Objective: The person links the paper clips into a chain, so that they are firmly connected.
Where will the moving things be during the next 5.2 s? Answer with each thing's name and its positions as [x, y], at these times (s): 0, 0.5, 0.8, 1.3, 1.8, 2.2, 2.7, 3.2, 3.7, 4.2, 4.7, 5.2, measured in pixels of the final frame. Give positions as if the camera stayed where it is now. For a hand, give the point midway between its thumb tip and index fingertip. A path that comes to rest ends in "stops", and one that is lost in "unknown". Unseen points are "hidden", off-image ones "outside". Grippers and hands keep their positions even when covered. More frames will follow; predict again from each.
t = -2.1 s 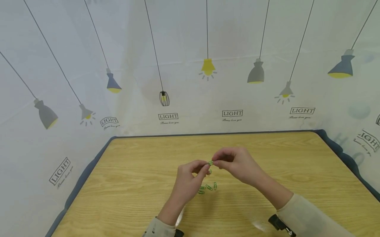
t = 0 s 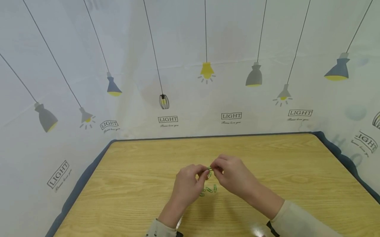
green paper clip chain: [208, 170] [208, 168] [208, 167] [207, 178] [204, 180] [200, 181] [196, 182] [194, 185] [194, 186] [197, 185] [199, 184] [202, 184]
green paper clip: [211, 169] [214, 166] [214, 165] [211, 165] [210, 167] [208, 165] [203, 168] [203, 172] [204, 172] [206, 171] [208, 171] [211, 170]
green paper clip: [215, 189] [215, 189] [215, 189] [215, 189] [215, 189] [215, 189] [215, 189] [215, 189] [215, 189] [214, 190] [220, 175] [222, 162]
right hand: [212, 167] [214, 165] [215, 164] [213, 164] [211, 165] [209, 165] [209, 171] [214, 183] [215, 184] [216, 184] [221, 172] [222, 160]

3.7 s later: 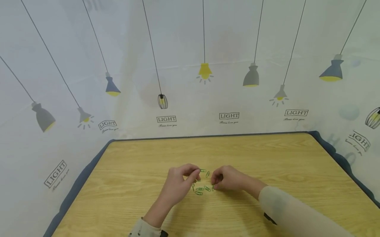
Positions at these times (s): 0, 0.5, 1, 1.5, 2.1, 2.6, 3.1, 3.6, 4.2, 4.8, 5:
green paper clip chain: [193, 184] [195, 184] [198, 183] [201, 182] [200, 182] [201, 182] [200, 183] [199, 183] [199, 184] [210, 182] [210, 181]
green paper clip: [213, 188] [212, 188] [218, 174] [221, 160] [215, 164] [213, 167] stops
left hand: [201, 168] [202, 168] [205, 168] [208, 167] [208, 167] [209, 168] [208, 169] [207, 169] [208, 170] [215, 168] [215, 166]
right hand: [213, 183] [214, 183] [219, 171] [220, 159] [216, 162] [212, 165] stops

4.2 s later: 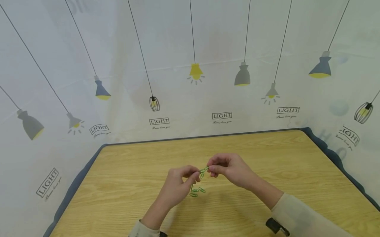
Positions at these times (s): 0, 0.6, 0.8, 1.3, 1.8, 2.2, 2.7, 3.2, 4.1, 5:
green paper clip chain: [192, 186] [203, 184] [203, 183] [200, 184] [197, 185] [195, 186] stops
green paper clip: [202, 175] [202, 175] [202, 175] [202, 175] [202, 175] [202, 175] [202, 175] [202, 175] [202, 175] [205, 156]
left hand: [201, 171] [208, 169] [208, 168] [206, 168] [204, 168] [202, 168] stops
right hand: [209, 166] [206, 165] [206, 165] [205, 166] [205, 167] [203, 163] [201, 161] [203, 168] [204, 172] [207, 155]

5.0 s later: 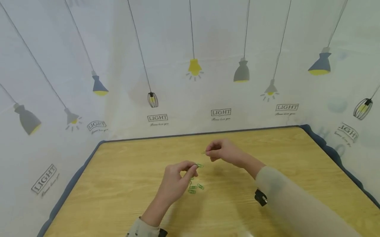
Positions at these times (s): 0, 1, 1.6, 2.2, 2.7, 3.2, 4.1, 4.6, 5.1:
green paper clip chain: [191, 182] [190, 178] [192, 179] [192, 179] [190, 181] [199, 179] [195, 179] [191, 179] [189, 180]
green paper clip: [204, 153] [196, 155] [199, 158] [201, 158] [203, 157] [202, 156] [199, 159] [196, 158] [194, 160]
right hand: [206, 152] [199, 154] [200, 157] [203, 157] [206, 155] [205, 154] [201, 157] [203, 152] [197, 170]

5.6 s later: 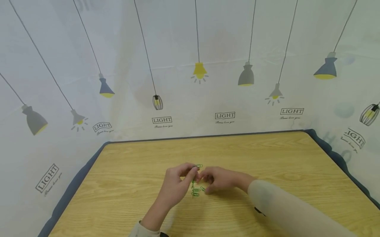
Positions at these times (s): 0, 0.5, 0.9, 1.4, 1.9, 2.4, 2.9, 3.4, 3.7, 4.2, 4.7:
green paper clip chain: [193, 185] [193, 186] [193, 186] [192, 186] [192, 186] [193, 189] [192, 193] [190, 198] [191, 200] [192, 199] [194, 198]
green paper clip: [199, 166] [200, 167] [199, 167] [198, 167] [198, 167] [200, 169] [199, 175] [198, 183] hidden hidden hidden
green paper clip: [203, 189] [203, 189] [203, 189] [204, 189] [204, 189] [207, 185] [206, 176] [206, 175] [202, 181] stops
left hand: [199, 167] [200, 168] [199, 168] [199, 168] [199, 168] [200, 170] [199, 176] [199, 182] [200, 182] [201, 180] [203, 180]
right hand: [201, 183] [202, 184] [202, 185] [204, 185] [204, 185] [206, 181] [207, 174] [205, 170] [204, 175] stops

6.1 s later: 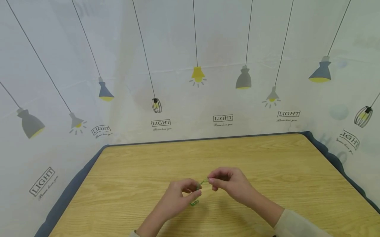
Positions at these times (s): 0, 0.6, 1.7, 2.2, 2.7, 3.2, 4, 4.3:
green paper clip: [205, 182] [203, 187] [197, 188] [194, 189] [190, 193] [189, 193] [190, 194] [192, 194]
left hand: [202, 187] [205, 183] [198, 186] [193, 187] [189, 189] [189, 190] [190, 191] [192, 190]
right hand: [208, 177] [205, 182] [200, 172] [198, 179] [197, 186] [198, 189] [200, 186] [202, 184]

